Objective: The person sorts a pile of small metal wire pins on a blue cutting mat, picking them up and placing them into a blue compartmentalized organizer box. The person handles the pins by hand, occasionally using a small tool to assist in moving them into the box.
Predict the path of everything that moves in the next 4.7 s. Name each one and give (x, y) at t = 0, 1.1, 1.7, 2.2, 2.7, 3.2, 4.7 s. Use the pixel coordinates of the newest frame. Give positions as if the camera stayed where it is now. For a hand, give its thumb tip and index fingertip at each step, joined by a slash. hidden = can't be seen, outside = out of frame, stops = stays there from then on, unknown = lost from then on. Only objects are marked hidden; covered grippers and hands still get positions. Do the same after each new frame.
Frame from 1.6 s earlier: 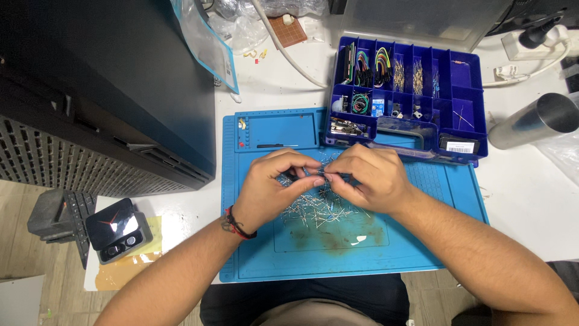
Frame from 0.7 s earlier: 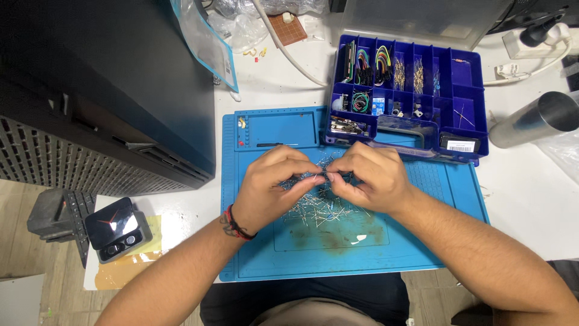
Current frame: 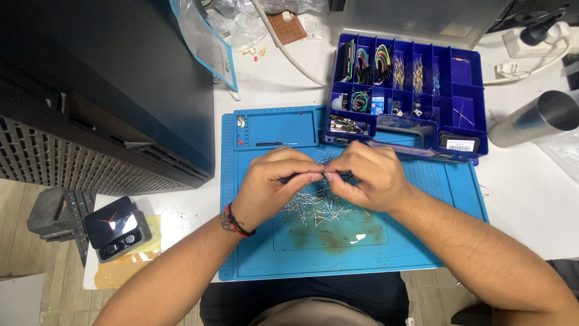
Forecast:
left hand: (319, 173)/(324, 170) (316, 174)/(313, 176) (316, 172)/(313, 174) (313, 169)/(316, 169) (294, 148)/(294, 143) (302, 154)/(301, 149) (255, 134)/(278, 129)
right hand: (324, 169)/(325, 169) (323, 170)/(324, 171) (329, 166)/(329, 166) (325, 166)/(327, 165) (408, 91)/(406, 91) (444, 67)/(448, 61) (316, 182)/(304, 165)

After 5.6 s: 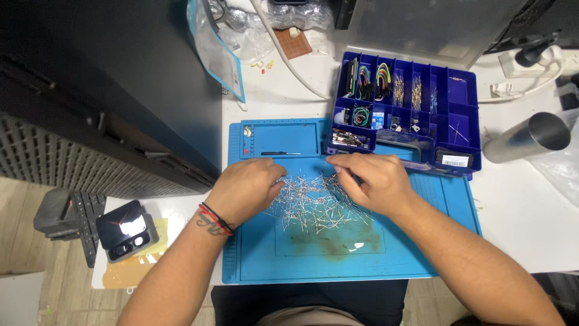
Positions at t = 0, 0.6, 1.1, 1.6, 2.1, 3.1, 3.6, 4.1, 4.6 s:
small resistor with wire leads: hidden (295, 183) (320, 177) (327, 169) (321, 181) (324, 190) hidden hidden hidden
left hand: (277, 186)/(280, 177) (292, 187)/(289, 186) (310, 183)/(314, 173) (309, 178)/(312, 164) (314, 184)/(319, 168) (321, 194)/(323, 195) (317, 186)/(320, 183) (319, 188)/(322, 182) (314, 177)/(317, 171)
right hand: (338, 165)/(329, 163) (333, 174)/(324, 165) (326, 179)/(322, 171) (335, 170)/(329, 168) (329, 177)/(326, 178) (327, 185)/(324, 189) (322, 197)/(323, 158) (320, 197)/(317, 163) (387, 111)/(416, 72)

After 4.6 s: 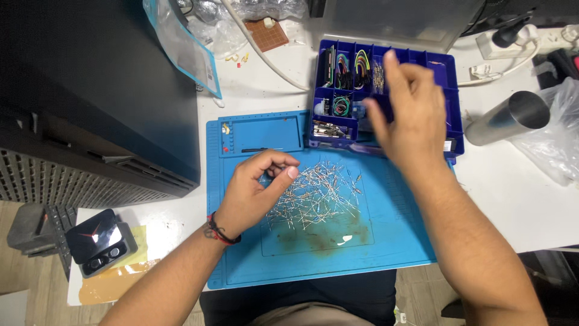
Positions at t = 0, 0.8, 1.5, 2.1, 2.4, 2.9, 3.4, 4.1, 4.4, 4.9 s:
left hand: (295, 172)/(299, 165) (289, 165)/(292, 160) (283, 180)/(285, 171) (185, 325)/(171, 301) (185, 292)/(180, 284) (245, 188)/(242, 184) (278, 178)/(269, 174) (298, 169)/(300, 166) (309, 177)/(306, 165) (299, 163)/(304, 161)
right hand: (367, 99)/(392, 54) (382, 93)/(398, 127) (383, 159)/(399, 157) (561, 259)/(523, 274) (532, 263)/(505, 273) (324, 218)/(345, 221) (300, 183)/(305, 179) (308, 161)/(307, 165) (313, 161)/(312, 164) (314, 157)/(312, 163)

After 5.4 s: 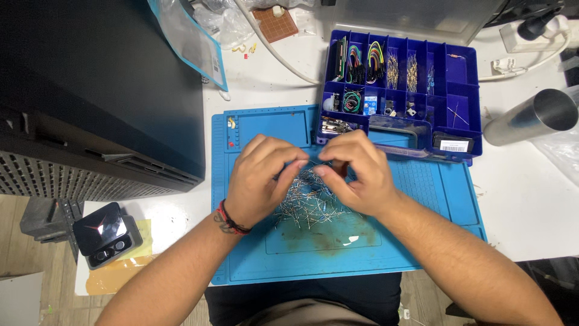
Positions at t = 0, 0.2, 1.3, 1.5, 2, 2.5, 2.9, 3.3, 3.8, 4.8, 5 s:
left hand: (303, 159)/(308, 156) (305, 163)/(310, 160) (307, 166)/(309, 164) (311, 168)/(312, 165) (310, 169)/(311, 166) (308, 168)/(309, 166) (313, 172)/(314, 166) (309, 170)/(313, 166) (305, 168)/(310, 165) stops
right hand: (320, 163)/(323, 158) (317, 162)/(316, 162) (318, 164)/(314, 161) (317, 162)/(314, 162) (319, 160)/(315, 166) (315, 162)/(315, 163) (323, 158)/(319, 165) (321, 160)/(317, 166) (317, 160)/(314, 164) (317, 157)/(315, 162) (331, 150)/(326, 152)

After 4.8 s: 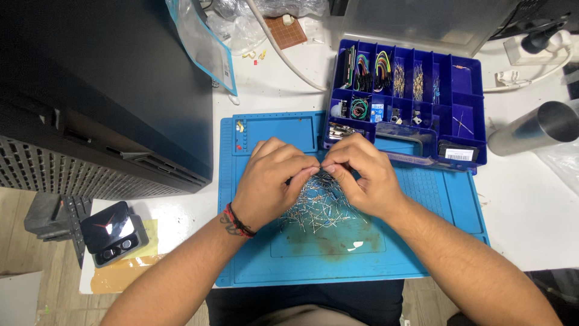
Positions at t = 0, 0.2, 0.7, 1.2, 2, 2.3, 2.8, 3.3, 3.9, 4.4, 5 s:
small resistor with wire leads: (321, 167) (325, 164) (318, 169) (321, 173) (323, 169) (322, 169) (373, 122) (418, 81) hidden hidden hidden
left hand: (313, 169)/(319, 164) (314, 169)/(319, 166) (319, 170)/(322, 166) (319, 175)/(318, 171) (315, 168)/(318, 167) (314, 165)/(318, 165) (310, 160)/(309, 132) (313, 164)/(315, 150) (308, 186)/(319, 172) (310, 193)/(309, 189) (313, 176)/(311, 176)
right hand: (326, 161)/(323, 166) (339, 155)/(334, 157) (316, 181)/(321, 150) (325, 172)/(331, 173) (329, 166)/(331, 169) (328, 165)/(328, 169) (345, 147)/(348, 150) (420, 86)/(424, 86) (382, 116)/(400, 124) (347, 143)/(367, 168) (320, 180)/(323, 169)

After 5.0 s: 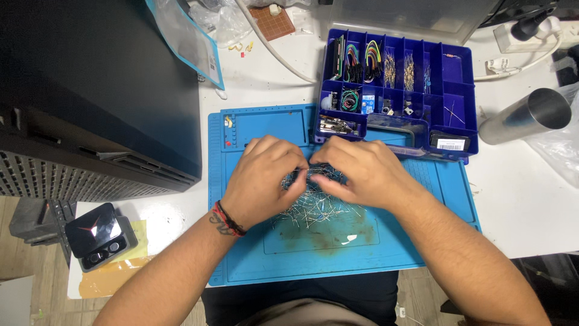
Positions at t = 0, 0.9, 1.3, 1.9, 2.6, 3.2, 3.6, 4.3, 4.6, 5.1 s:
small resistor with wire leads: (309, 169) (315, 164) (314, 169) (314, 169) (314, 165) (345, 123) (393, 85) hidden hidden hidden
left hand: (305, 171)/(302, 171) (308, 166)/(308, 161) (312, 172)/(310, 166) (312, 174)/(307, 172) (307, 164)/(310, 165) (300, 156)/(302, 146) (301, 157)/(305, 149) (300, 159)/(304, 152) (283, 153)/(287, 141) (290, 161)/(297, 145)
right hand: (312, 174)/(314, 163) (320, 161)/(320, 163) (319, 164)/(318, 165) (318, 164)/(318, 165) (319, 163)/(319, 163) (353, 123)/(351, 121) (399, 89)/(404, 81) (400, 83)/(401, 77) (344, 145)/(346, 142) (325, 212)/(332, 198)

